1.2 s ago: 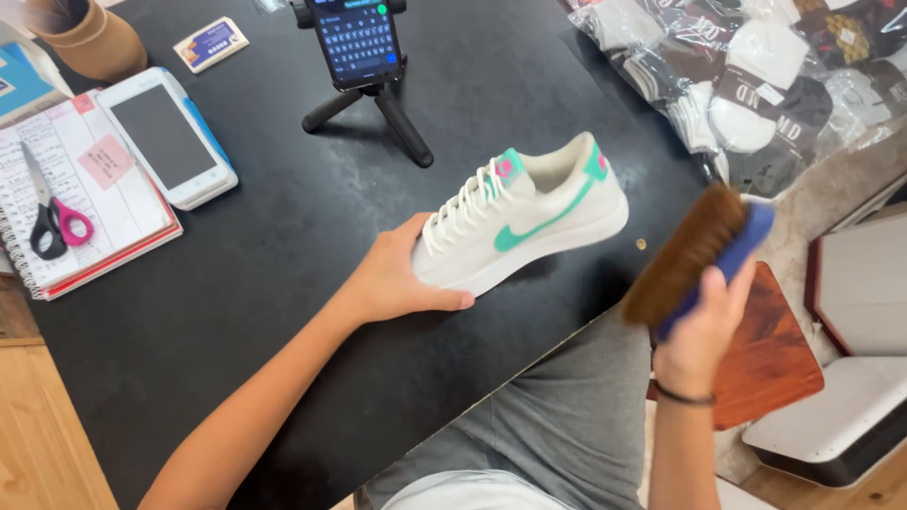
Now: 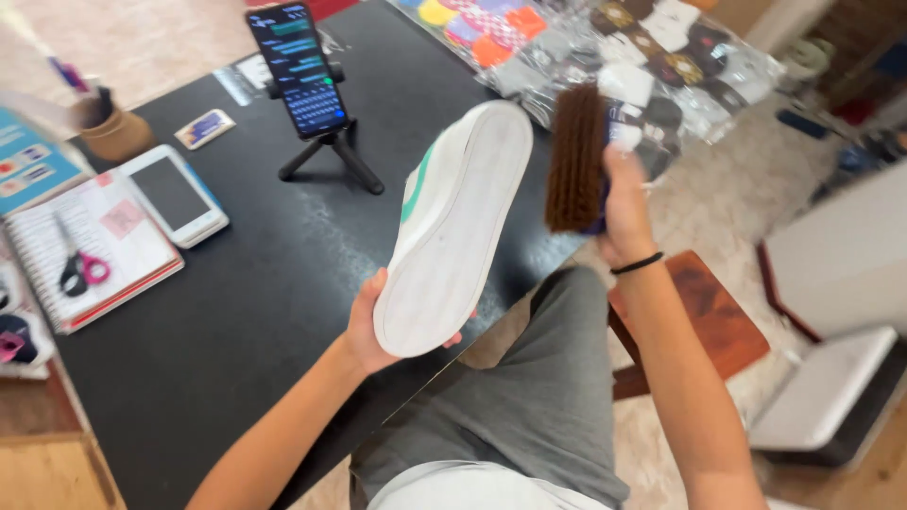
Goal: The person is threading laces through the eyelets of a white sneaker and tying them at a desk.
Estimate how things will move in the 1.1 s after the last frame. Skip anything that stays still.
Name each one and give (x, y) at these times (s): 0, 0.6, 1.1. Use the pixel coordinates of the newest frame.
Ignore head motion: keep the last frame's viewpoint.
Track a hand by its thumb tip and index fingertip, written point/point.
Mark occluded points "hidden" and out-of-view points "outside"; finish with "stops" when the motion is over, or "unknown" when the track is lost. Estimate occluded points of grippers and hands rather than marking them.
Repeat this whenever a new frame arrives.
white sneaker with green swoosh: (451, 229) (371, 296) (371, 288)
blue shoe brush with brown bristles: (581, 159) (503, 167) (525, 166)
left hand: (376, 251)/(456, 261) (374, 373)/(401, 325) (402, 374)/(420, 336)
right hand: (611, 147)/(595, 142) (537, 155)/(517, 148) (518, 209)/(524, 150)

